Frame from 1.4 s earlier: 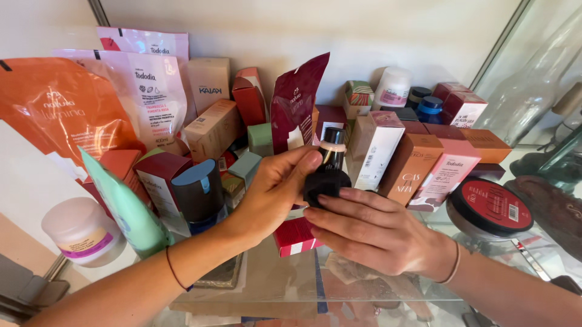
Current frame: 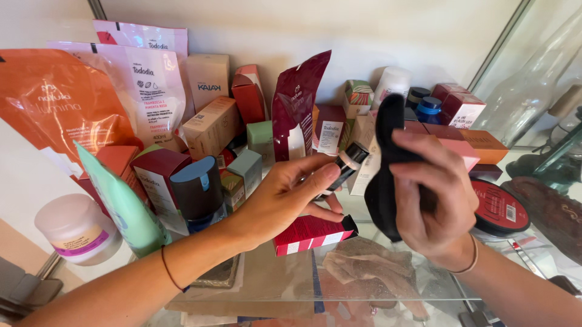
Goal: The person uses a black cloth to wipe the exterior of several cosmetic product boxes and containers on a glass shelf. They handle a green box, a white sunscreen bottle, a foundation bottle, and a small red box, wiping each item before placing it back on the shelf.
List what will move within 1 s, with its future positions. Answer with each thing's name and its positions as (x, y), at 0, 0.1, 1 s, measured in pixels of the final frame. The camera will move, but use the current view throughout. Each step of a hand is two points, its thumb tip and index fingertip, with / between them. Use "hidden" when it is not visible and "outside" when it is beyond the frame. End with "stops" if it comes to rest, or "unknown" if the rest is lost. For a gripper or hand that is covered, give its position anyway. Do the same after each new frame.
black cloth: (386, 173) (366, 180) (380, 221)
small foundation bottle with black cap: (342, 169) (341, 175) (336, 194)
left hand: (336, 179)/(355, 174) (340, 188)/(354, 182) (347, 214)/(340, 188)
right hand: (405, 178)/(392, 175) (384, 194)/(367, 189) (366, 200)/(364, 182)

